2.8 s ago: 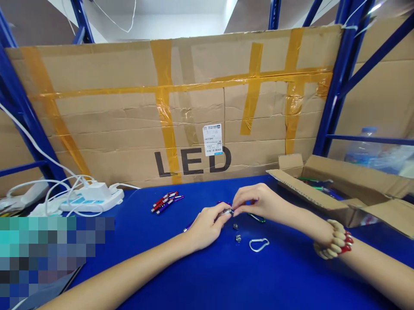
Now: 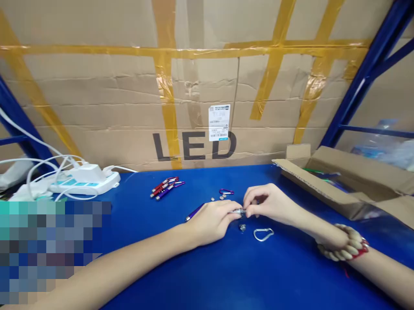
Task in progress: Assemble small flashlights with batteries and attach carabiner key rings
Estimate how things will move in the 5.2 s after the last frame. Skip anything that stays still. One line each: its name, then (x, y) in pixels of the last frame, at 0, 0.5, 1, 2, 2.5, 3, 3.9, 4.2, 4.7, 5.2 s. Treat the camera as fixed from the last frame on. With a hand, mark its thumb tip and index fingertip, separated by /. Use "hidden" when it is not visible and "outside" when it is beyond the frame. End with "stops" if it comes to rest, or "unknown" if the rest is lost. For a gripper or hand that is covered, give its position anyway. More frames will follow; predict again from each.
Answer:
silver flashlight body: (236, 211) (236, 212) (234, 207) (235, 209) (237, 212) (236, 213) (235, 210) (234, 208) (227, 197) (229, 191)
silver carabiner: (263, 233) (263, 233) (263, 233) (263, 233) (263, 233) (263, 233) (263, 233) (263, 233) (263, 233) (250, 219)
silver flashlight end cap: (243, 211) (240, 212) (240, 208) (242, 209) (244, 212) (241, 213) (241, 211) (240, 208) (230, 194) (232, 189)
left hand: (237, 212)/(244, 216) (236, 213)/(240, 216) (234, 208)/(242, 210) (234, 211)/(240, 213) (238, 214)/(243, 215) (234, 213)/(237, 218) (236, 212)/(241, 213) (236, 211)/(239, 211) (233, 198)/(235, 199) (232, 193)/(232, 204)
right hand: (240, 213)/(246, 213) (237, 215)/(242, 217) (237, 208)/(243, 214) (248, 206)/(244, 210) (246, 212)/(247, 215) (237, 214)/(243, 216) (239, 210)/(243, 214) (239, 208)/(243, 214) (261, 204)/(260, 197) (258, 225)/(254, 226)

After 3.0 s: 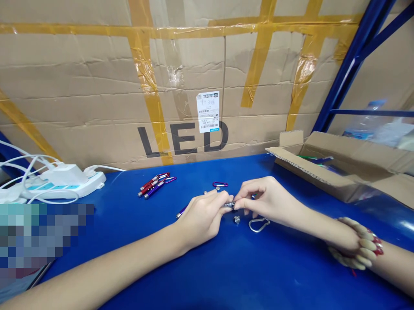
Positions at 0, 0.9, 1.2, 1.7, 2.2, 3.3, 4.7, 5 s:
silver flashlight body: (228, 205) (227, 202) (226, 200) (218, 189) (220, 183) (213, 189) (226, 194) (224, 189)
silver carabiner: (259, 225) (259, 225) (259, 225) (259, 225) (245, 211) (229, 205) (232, 186) (231, 184)
silver flashlight end cap: (233, 205) (233, 202) (231, 200) (221, 185) (223, 180) (213, 179) (228, 191) (226, 188)
left hand: (226, 205)/(229, 211) (228, 204)/(234, 205) (229, 203)/(232, 202) (225, 189)/(227, 191) (223, 184)/(224, 196) (229, 192)/(219, 196) (230, 198)/(231, 205) (228, 193)/(226, 202)
right hand: (229, 206)/(236, 208) (231, 201)/(236, 206) (231, 200)/(237, 205) (254, 194)/(253, 187) (252, 216)/(248, 217) (232, 211)/(229, 211) (237, 193)/(228, 187) (236, 192)/(227, 184)

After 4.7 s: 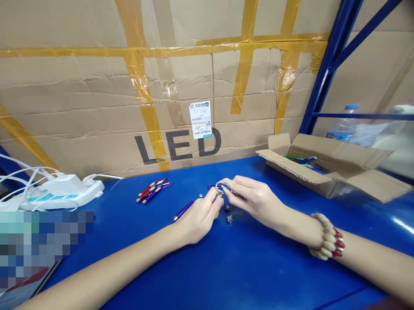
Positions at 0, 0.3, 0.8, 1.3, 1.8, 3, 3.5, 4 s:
silver flashlight body: (218, 195) (216, 191) (212, 190) (213, 207) (210, 210) stops
silver carabiner: (224, 188) (223, 186) (222, 189) (225, 200) stops
green carabiner: (250, 199) (250, 199) (250, 199) (250, 199) (250, 192) (267, 235) (297, 150) hidden
blue flashlight body: (183, 211) (183, 211) (183, 211) (183, 211) hidden (205, 185) (199, 189) (189, 187)
silver flashlight end cap: (221, 193) (218, 190) (216, 186) (219, 203) stops
left hand: (222, 199)/(223, 205) (220, 194)/(219, 203) (218, 191)/(219, 196) (218, 205)/(218, 204) (207, 189)/(203, 183) (209, 191)/(206, 192) (205, 197)/(200, 195) (201, 192)/(193, 189)
right hand: (227, 194)/(220, 189) (226, 193)/(219, 187) (224, 197)/(216, 187) (243, 201)/(239, 190) (244, 195)/(239, 194) (235, 231)/(229, 226) (270, 153)/(270, 157) (276, 145)/(276, 146)

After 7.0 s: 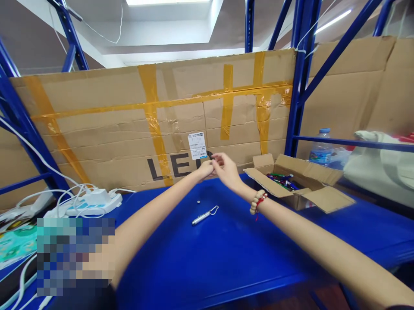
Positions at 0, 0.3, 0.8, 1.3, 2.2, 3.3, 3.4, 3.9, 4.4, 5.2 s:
silver flashlight body: (201, 218) (201, 218) (201, 218) (201, 218) hidden (205, 202) (204, 202) (197, 192) (194, 189) (196, 197)
silver carabiner: (214, 210) (214, 210) (214, 210) (214, 210) hidden hidden hidden (214, 205) (221, 209) (208, 197)
bunch of red and blue flashlights: hidden (164, 198) (186, 199) (204, 204) (213, 197) (219, 194) stops
silver flashlight end cap: (208, 214) (208, 214) (208, 214) (208, 214) hidden hidden hidden hidden (214, 207) hidden
left hand: (215, 165)/(215, 164) (170, 198)/(166, 190) (189, 203)/(189, 198) (203, 203)/(207, 198) (195, 192)/(199, 185) (202, 195)/(195, 207) (201, 193)/(194, 206) (194, 185)/(191, 202) (198, 189)/(197, 190) (206, 203)/(199, 202)
right hand: (214, 163)/(211, 159) (195, 204)/(197, 201) (209, 196)/(210, 194) (279, 175)/(282, 175) (212, 199)/(211, 195) (202, 204)/(203, 207) (201, 205)/(204, 208) (202, 212)/(200, 197) (215, 211)/(213, 202) (207, 201)/(207, 202)

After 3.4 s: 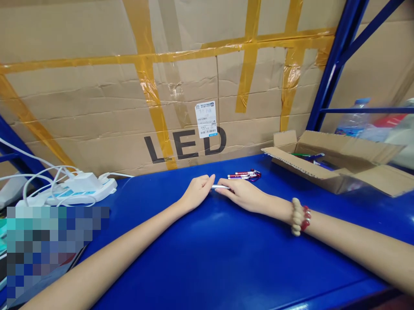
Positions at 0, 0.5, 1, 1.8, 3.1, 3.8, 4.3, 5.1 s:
silver flashlight body: (219, 187) (210, 174) (206, 171) (210, 180) (210, 182) (209, 181) (210, 183) (207, 180)
silver carabiner: hidden (231, 190) (240, 194) (224, 181) (221, 177) (220, 180) (220, 189) (220, 180)
left hand: (216, 176)/(208, 191) (207, 165)/(203, 187) (213, 171)/(210, 172) (224, 188)/(215, 186) (217, 183)/(216, 185) (215, 182)/(212, 187) (217, 183)/(213, 188) (223, 182)/(211, 182)
right hand: (217, 190)/(219, 193) (219, 199)/(213, 181) (236, 197)/(229, 186) (225, 185)/(225, 187) (227, 180)/(218, 173) (223, 184)/(216, 176) (221, 192)/(224, 193) (223, 183)/(222, 187)

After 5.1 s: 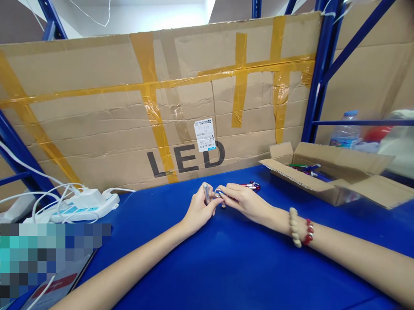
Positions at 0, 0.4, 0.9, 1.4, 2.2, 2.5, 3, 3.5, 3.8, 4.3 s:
silver flashlight body: (206, 194) (200, 192) (207, 195) (216, 199) (213, 195) (207, 192) (207, 194) (217, 193) (220, 195) (222, 202)
silver carabiner: (219, 194) (229, 185) (233, 191) (237, 197) (223, 192) (225, 193) (230, 196) (234, 199) (234, 199) hidden
silver flashlight end cap: hidden hidden hidden hidden hidden hidden hidden (224, 183) (223, 193) (226, 201)
left hand: (222, 196)/(211, 196) (220, 197)/(207, 193) (222, 203)/(212, 197) (223, 207)/(223, 206) (222, 198)/(217, 201) (214, 193)/(213, 196) (216, 196)/(213, 197) (217, 194)/(219, 203) (221, 197)/(224, 204) (221, 204)/(228, 204)
right hand: (221, 197)/(221, 201) (228, 189)/(224, 189) (226, 208)/(223, 205) (231, 199)/(231, 202) (223, 196)/(217, 192) (220, 214)/(216, 210) (225, 201)/(220, 204) (223, 183)/(223, 183) (223, 191)/(223, 193) (225, 202)/(229, 202)

